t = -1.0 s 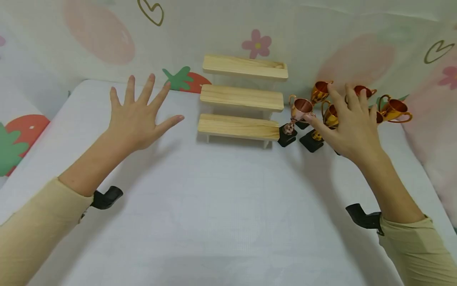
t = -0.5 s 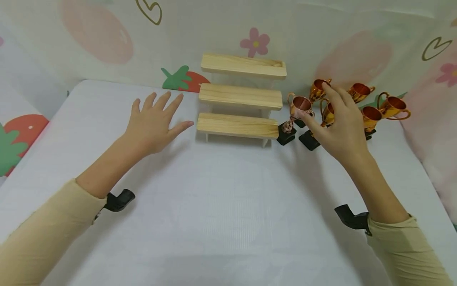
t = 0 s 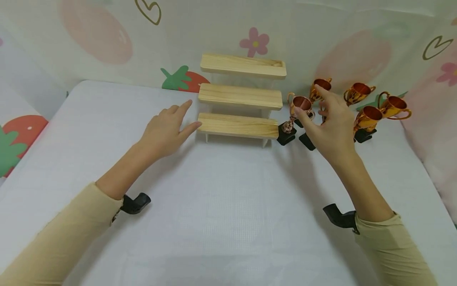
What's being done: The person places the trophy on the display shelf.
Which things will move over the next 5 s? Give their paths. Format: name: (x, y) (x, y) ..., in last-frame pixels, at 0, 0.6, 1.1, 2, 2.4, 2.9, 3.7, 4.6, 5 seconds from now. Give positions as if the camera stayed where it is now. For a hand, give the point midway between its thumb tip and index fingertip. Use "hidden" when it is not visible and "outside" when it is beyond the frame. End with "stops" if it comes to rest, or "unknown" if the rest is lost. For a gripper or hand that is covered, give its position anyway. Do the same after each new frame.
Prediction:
rose-gold trophy with black base: (295, 118) (295, 118) (295, 118) (294, 118) (294, 118) (296, 114) (299, 110) (300, 91) (300, 81)
left hand: (195, 115) (197, 117) (198, 119) (198, 123) stops
right hand: (296, 101) (290, 102) (289, 104) (292, 108) (291, 108) (293, 105) (296, 101) (298, 79) (297, 68)

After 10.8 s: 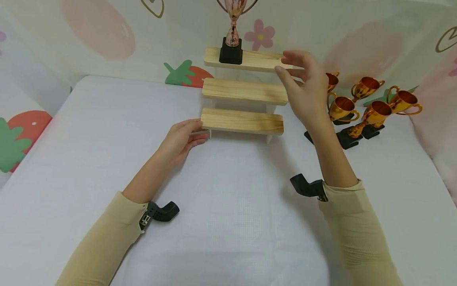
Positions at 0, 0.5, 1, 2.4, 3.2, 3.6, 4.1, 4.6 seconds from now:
right hand: (273, 66) (284, 83) (285, 92) (310, 89) (338, 88) (331, 95) (327, 103) (325, 104)

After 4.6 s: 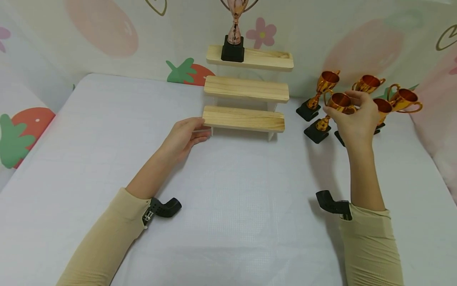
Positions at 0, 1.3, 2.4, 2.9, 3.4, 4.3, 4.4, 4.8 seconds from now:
gold trophy with black base: (331, 114) (316, 111) (317, 107) (318, 99) (319, 89) (313, 56) (313, 51) (309, 40)
right hand: (326, 102) (314, 99) (315, 95) (315, 88) (317, 76) (314, 40) (314, 36) (309, 22)

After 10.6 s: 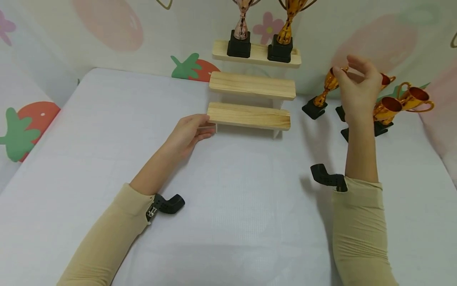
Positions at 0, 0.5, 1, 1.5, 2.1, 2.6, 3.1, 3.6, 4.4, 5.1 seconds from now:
gold trophy with black base: (326, 91) (326, 91) (324, 91) (323, 92) (322, 94) (323, 92) (324, 89) (325, 85) (328, 78) (329, 74)
right hand: (329, 67) (328, 71) (326, 75) (320, 79) (318, 80) (318, 79) (320, 76) (320, 71) (326, 64) (330, 60)

